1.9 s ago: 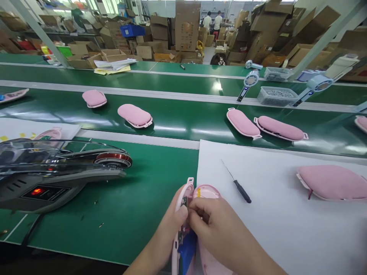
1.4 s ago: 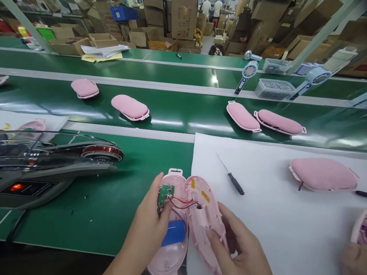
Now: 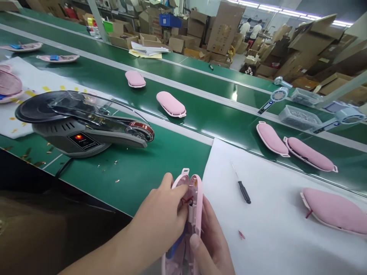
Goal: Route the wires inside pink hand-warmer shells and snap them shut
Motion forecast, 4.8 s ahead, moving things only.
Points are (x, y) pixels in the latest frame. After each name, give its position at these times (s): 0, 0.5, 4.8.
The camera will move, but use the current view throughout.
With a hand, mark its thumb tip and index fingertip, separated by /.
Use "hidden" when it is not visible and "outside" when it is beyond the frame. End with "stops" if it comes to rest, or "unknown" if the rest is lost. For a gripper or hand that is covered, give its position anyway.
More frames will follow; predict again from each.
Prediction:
pink hand-warmer shell: (186, 225) (185, 231) (240, 229)
left hand: (182, 198)/(189, 199) (180, 200)/(189, 187) unknown
right hand: (198, 231)/(199, 196) (200, 241)/(198, 202) (259, 171)/(233, 198)

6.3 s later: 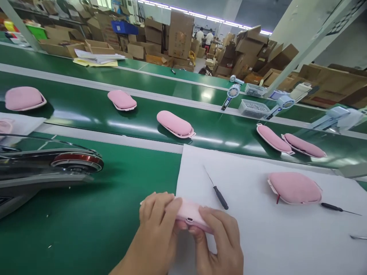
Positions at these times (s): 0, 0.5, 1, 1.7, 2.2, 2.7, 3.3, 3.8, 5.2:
pink hand-warmer shell: (186, 215) (188, 201) (186, 213) (224, 121) (230, 116) stops
pink hand-warmer shell: (175, 125) (175, 125) (175, 125) (175, 125) (179, 110) (156, 213) (174, 223) (174, 226) (171, 231)
left hand: (174, 219)/(182, 206) (173, 206)/(181, 194) (164, 208)/(172, 195) (142, 180)/(147, 169) unknown
right hand: (200, 224)/(200, 212) (200, 212)/(198, 200) (212, 221)/(208, 206) (231, 120)/(231, 123) (179, 131)/(185, 118) (173, 211)/(170, 215) (190, 221)/(179, 203) (181, 200)/(174, 204) (170, 212)/(175, 216)

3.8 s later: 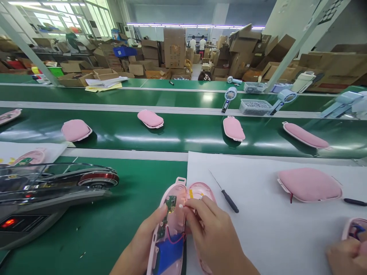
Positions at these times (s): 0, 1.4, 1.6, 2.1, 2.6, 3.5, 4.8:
pink hand-warmer shell: (182, 229) (179, 234) (181, 231) (185, 227) (183, 226) (197, 229) (196, 225)
black-handled screwdriver: (225, 196) (225, 196) (225, 196) (225, 196) (225, 196) (218, 235) hidden
left hand: (168, 206)/(187, 202) (166, 205)/(181, 195) (166, 206)/(179, 193) (168, 203)/(186, 195) (167, 195)/(188, 201) (169, 192)/(193, 198) (171, 196)/(198, 208)
right hand: (189, 207)/(184, 211) (180, 218)/(185, 222) (185, 215)/(181, 224) (187, 213)/(185, 220) (207, 193)/(202, 186) (216, 237)/(215, 236) unknown

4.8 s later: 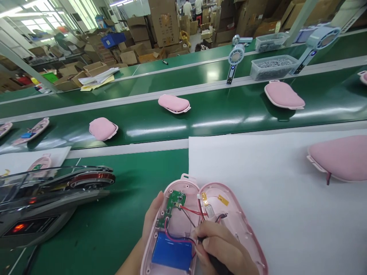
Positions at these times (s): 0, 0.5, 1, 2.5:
pink hand-warmer shell: (192, 229) (193, 229) (197, 228) (190, 256)
black-handled screwdriver: hidden hidden (259, 218) (241, 202)
left hand: (168, 191)/(202, 201) (169, 193)/(202, 200) (167, 190)/(198, 191) (166, 233)/(187, 191)

